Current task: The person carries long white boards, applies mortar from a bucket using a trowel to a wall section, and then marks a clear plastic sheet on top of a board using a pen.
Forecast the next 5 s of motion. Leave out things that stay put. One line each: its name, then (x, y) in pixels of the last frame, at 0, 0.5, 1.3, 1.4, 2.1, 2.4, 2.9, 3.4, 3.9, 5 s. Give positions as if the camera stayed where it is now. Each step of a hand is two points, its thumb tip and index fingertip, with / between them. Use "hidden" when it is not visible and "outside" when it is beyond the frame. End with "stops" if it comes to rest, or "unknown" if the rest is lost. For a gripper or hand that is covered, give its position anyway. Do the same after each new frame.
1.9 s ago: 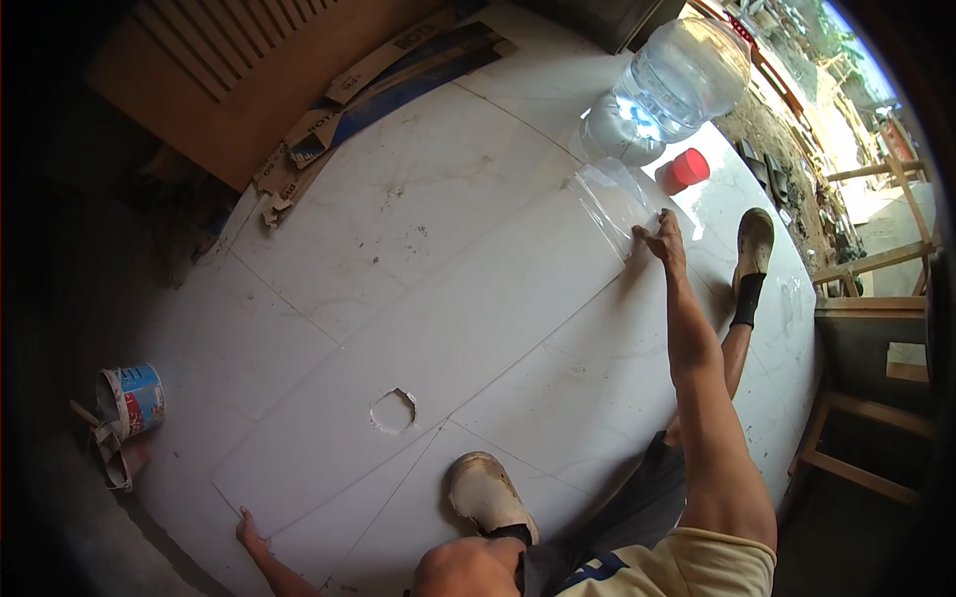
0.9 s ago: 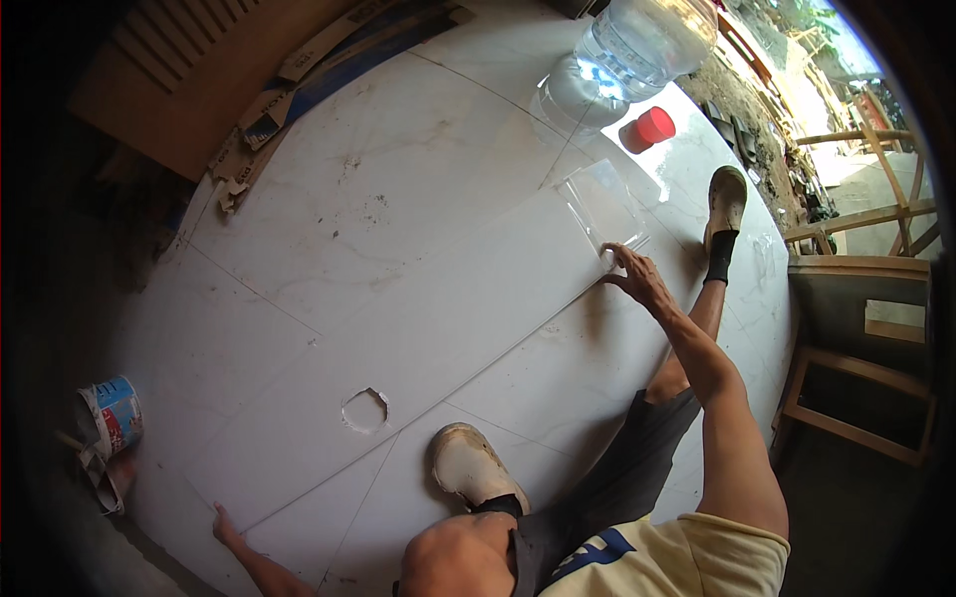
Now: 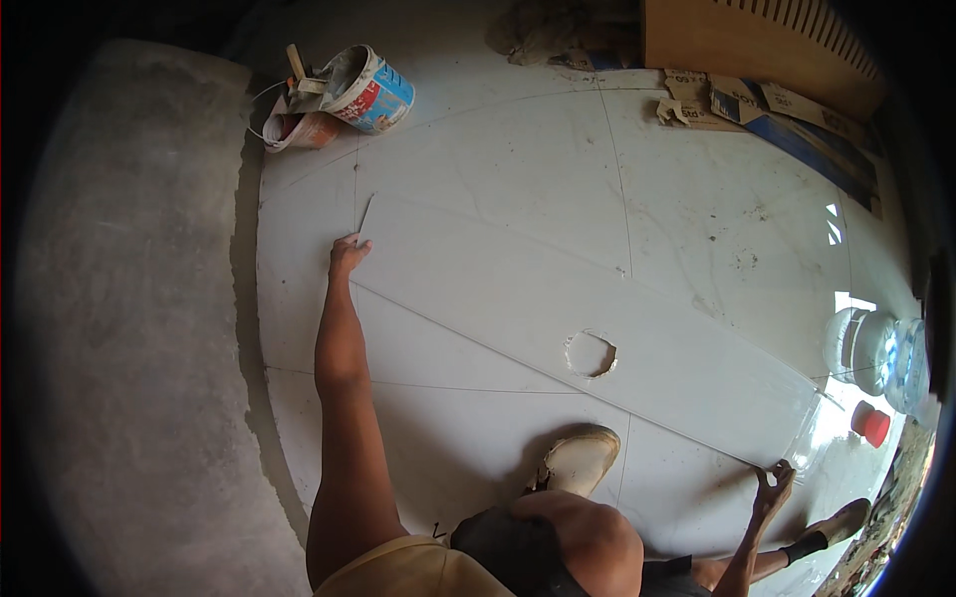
white panel with round hole: (587, 340) (583, 339) (638, 350) (668, 356) (718, 385) (715, 382) (714, 382) (714, 383) (710, 386) hidden
left hand: (370, 241)/(355, 236) (372, 240)/(357, 238) (360, 224)/(335, 222) (409, 209)/(379, 203) (714, 447)/(753, 416) (714, 447)/(753, 418) (715, 448)/(755, 420) stops
right hand: (760, 471)/(779, 464) (760, 471)/(779, 468) (755, 476)/(779, 471) (780, 478)/(790, 484) (803, 446)/(813, 452) (817, 457)/(815, 467) (824, 411)/(820, 407) (811, 403)/(809, 403) (812, 399)/(809, 404) (774, 465)/(773, 464)

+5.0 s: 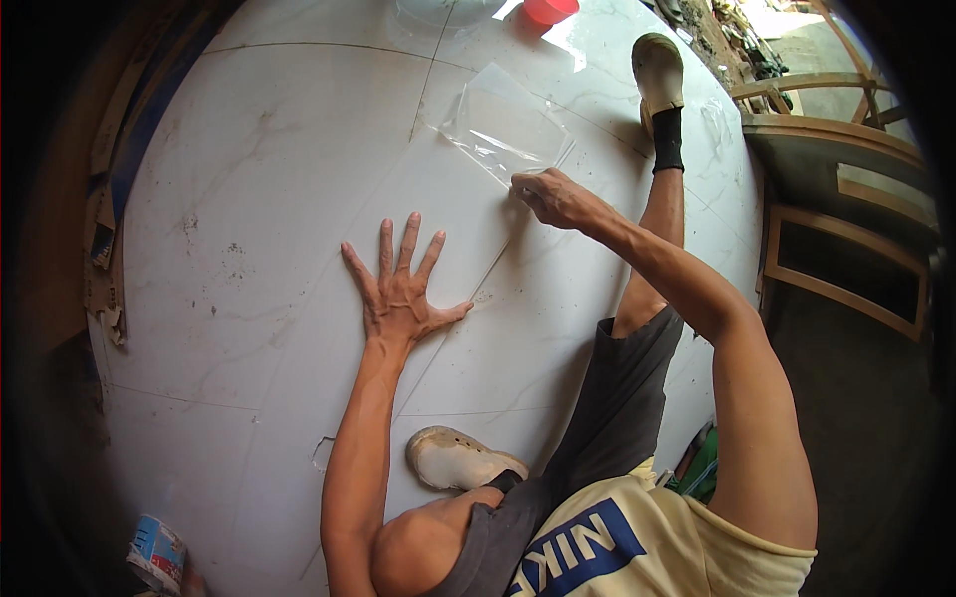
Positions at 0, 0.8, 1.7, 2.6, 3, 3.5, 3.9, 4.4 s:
white panel with round hole: hidden (369, 323) (364, 322) (379, 327) (372, 338) (355, 341) stops
clear plastic film: (500, 142) (502, 146) (536, 186) (499, 274) (466, 381) stops
small thin metal blade: hidden hidden hidden hidden hidden (497, 156) (462, 147) (460, 147)
right hand: (525, 194)/(523, 195) (480, 145)/(492, 139) (494, 182)/(496, 175) (496, 279)/(508, 284) (516, 391)/(521, 367) (501, 153)/(501, 160) (471, 149)/(471, 151) (471, 147)/(471, 150)

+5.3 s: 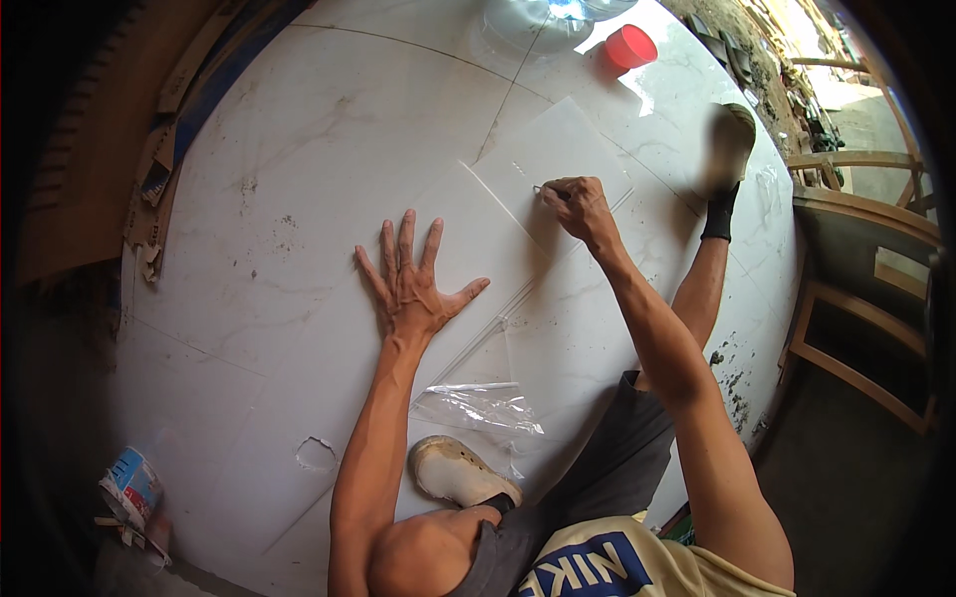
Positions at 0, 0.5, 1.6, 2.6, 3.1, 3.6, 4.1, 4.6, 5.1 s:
white panel with round hole: (392, 331) (393, 331) (376, 350) (396, 419) (367, 373) (339, 395) (356, 377) (336, 422) (346, 416)
long plain white panel: (545, 164) (545, 164) (525, 198) (512, 273) (552, 206) stops
small thin metal blade: (539, 190) (550, 205) (618, 143) (642, 181) hidden hidden hidden hidden hidden
right hand: (549, 191)/(551, 193) (560, 202)/(558, 202) (588, 140)/(612, 160) (622, 167)/(635, 205) (582, 184)/(603, 183) (496, 311)/(521, 287) (523, 290)/(539, 283) (540, 265)/(558, 273) (546, 258)/(559, 262)

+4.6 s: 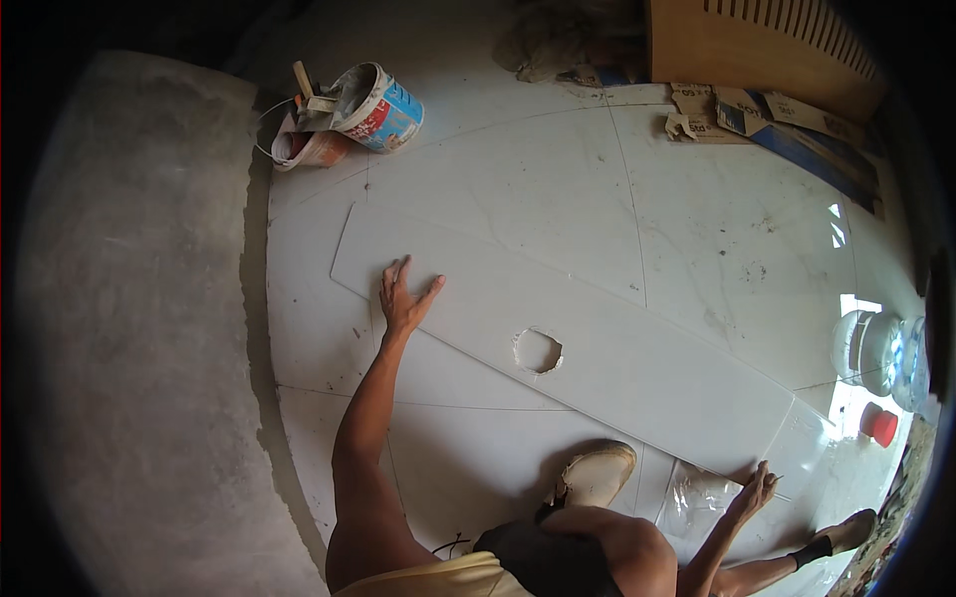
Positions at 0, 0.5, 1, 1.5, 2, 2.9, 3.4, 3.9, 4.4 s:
white panel with round hole: (575, 351) (580, 358) (629, 371) (631, 365) (636, 364) (652, 378) (697, 410) stops
left hand: (436, 279)/(401, 257) (384, 263)/(344, 245) (374, 247)/(355, 241) (384, 248)/(356, 246) (387, 248)/(359, 248) (437, 222)/(389, 214) (740, 462)/(791, 406) (757, 443)/(794, 397) (757, 443)/(790, 400)
right hand: (763, 461)/(759, 476) (764, 462)/(761, 472) (755, 467)/(766, 469) (756, 464)/(772, 465) (758, 465)/(774, 463) (771, 483)/(764, 491) (797, 486)/(781, 486) (753, 490)/(749, 494) (741, 483)/(743, 488)

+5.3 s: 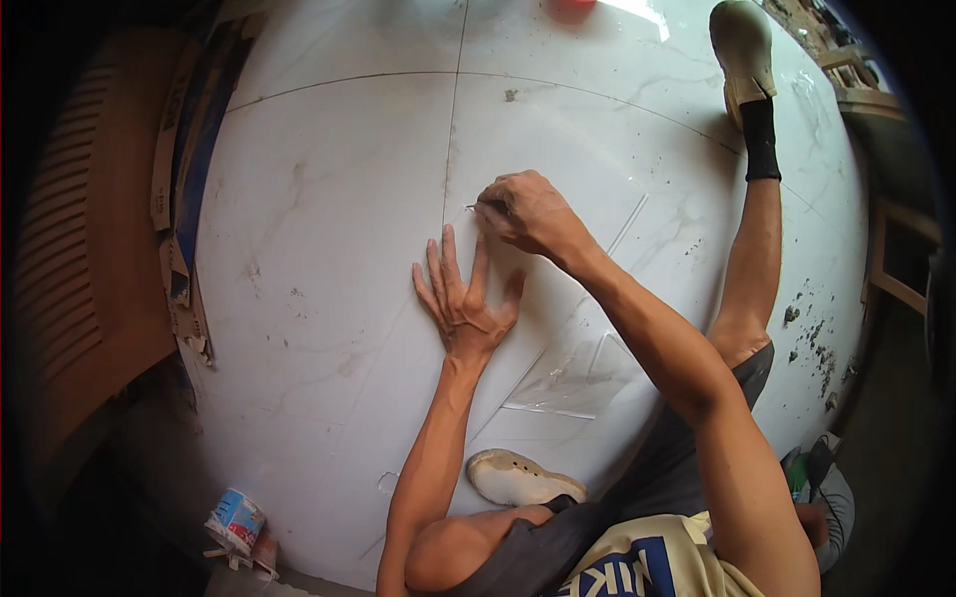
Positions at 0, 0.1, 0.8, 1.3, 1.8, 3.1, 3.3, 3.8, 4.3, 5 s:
white panel with round hole: (441, 381) (443, 379) (448, 375) (446, 373) (449, 375) (422, 411) (422, 411) (426, 428) (413, 431) (456, 472)
long plain white panel: (575, 179) (575, 179) (575, 179) (575, 179) (575, 179) (514, 254) (511, 255) (495, 300) (408, 312) (417, 429)
small thin metal blade: (474, 206) (472, 206) (510, 228) (548, 231) (576, 274) (580, 186) (583, 186) (577, 202) (580, 160) (596, 174)
left hand: (523, 278)/(482, 236) (532, 284)/(485, 236) (535, 287)/(486, 235) (536, 286)/(486, 234) (537, 286)/(487, 233) (456, 308)/(395, 285) (459, 317)/(406, 295) (467, 347)/(412, 327) (457, 372)/(395, 343) (442, 342)/(382, 395)
right hand: (487, 202)/(485, 200) (486, 205)/(484, 201) (528, 230)/(526, 227) (561, 233)/(561, 229) (587, 275)/(588, 272) (553, 223)/(590, 210) (551, 221)/(589, 209) (539, 229)/(578, 224) (520, 180)/(574, 200) (556, 171)/(603, 214)

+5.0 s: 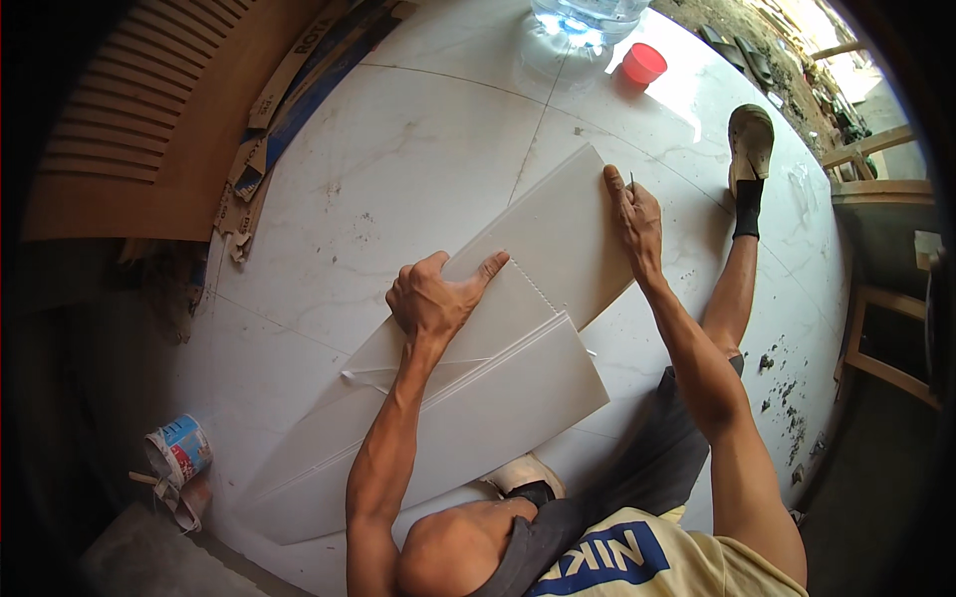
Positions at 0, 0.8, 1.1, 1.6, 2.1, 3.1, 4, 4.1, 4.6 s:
long plain white panel: (456, 336) (383, 296) (342, 308) (429, 498) (452, 500) (172, 537) hidden hidden hidden
small thin metal blade: (632, 181) (597, 33) outside hidden hidden hidden hidden hidden hidden
left hand: (505, 261)/(439, 293) (400, 162)/(354, 200) (348, 156)/(315, 221) (481, 339)/(471, 380) (491, 370)/(452, 408) unknown
right hand: (609, 171)/(631, 213) (552, 51)/(575, 55) (590, 22)/(597, 8) (776, 290)/(737, 243) (740, 376)/(707, 339) (243, 472)/(189, 386) unknown

